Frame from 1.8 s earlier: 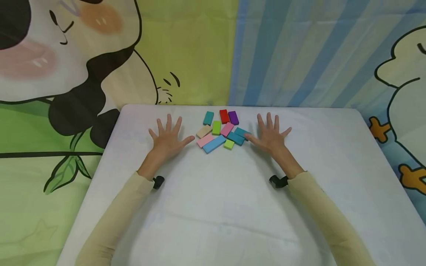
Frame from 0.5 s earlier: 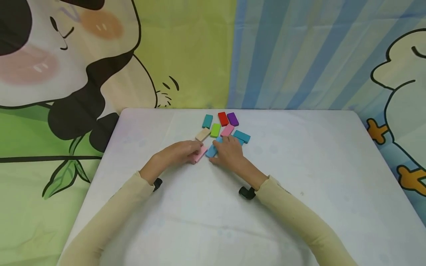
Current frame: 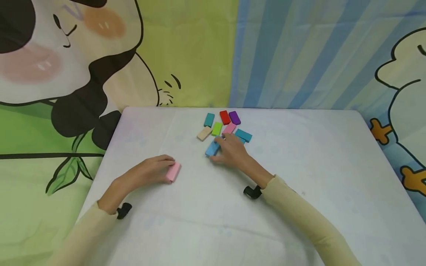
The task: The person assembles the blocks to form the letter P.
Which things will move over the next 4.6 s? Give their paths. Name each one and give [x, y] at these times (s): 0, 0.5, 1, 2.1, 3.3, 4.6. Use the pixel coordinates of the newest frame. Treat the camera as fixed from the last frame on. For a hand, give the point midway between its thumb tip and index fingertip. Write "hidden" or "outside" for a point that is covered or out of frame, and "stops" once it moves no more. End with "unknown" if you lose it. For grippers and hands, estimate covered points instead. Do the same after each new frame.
long pink block: [173, 172] [147, 190] stops
long blue block: [214, 147] [175, 153] [155, 166] stops
beige block: [204, 134] [204, 134] [204, 134] [204, 134] [198, 135] [162, 148]
left hand: [171, 174] [144, 193] [142, 195] [143, 191] [146, 182] [150, 179]
right hand: [210, 149] [172, 158] [151, 171] [154, 172] [193, 136] [162, 153]

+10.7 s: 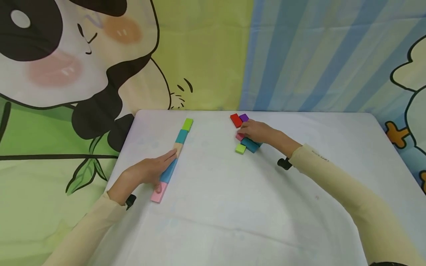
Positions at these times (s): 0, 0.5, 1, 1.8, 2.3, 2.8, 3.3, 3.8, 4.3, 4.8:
short pink block: [240, 136] [234, 136] [199, 125] stops
teal block: [255, 139] [255, 139] [255, 139] [256, 136] [256, 134] [212, 135] stops
teal block: [250, 145] [250, 145] [250, 145] [250, 145] [250, 145] [250, 145] [250, 145] [254, 145] [228, 148] [217, 152]
right hand: [240, 136] [232, 137] [197, 127] [217, 129] [252, 137] [209, 139] [207, 138] [252, 146] [229, 150] [217, 156]

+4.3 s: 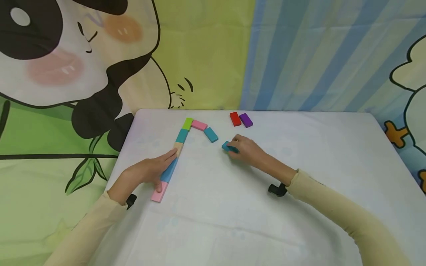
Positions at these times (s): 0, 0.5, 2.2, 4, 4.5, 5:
teal block: [230, 147] [219, 151] [214, 148] stops
purple block: [246, 120] [246, 120] [226, 148] [207, 162] stops
red block: [235, 119] [235, 119] [235, 119] hidden [186, 171] [189, 169]
right hand: [229, 149] [217, 155] [225, 149] unknown

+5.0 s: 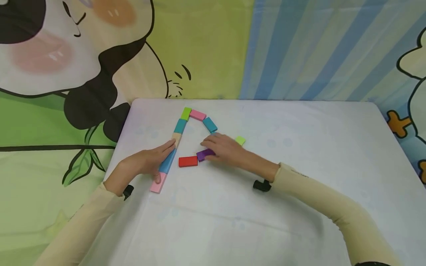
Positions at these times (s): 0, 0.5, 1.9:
small lime green square block: [240, 140] [239, 148] [173, 166]
right hand: [204, 152] [236, 149] [169, 169]

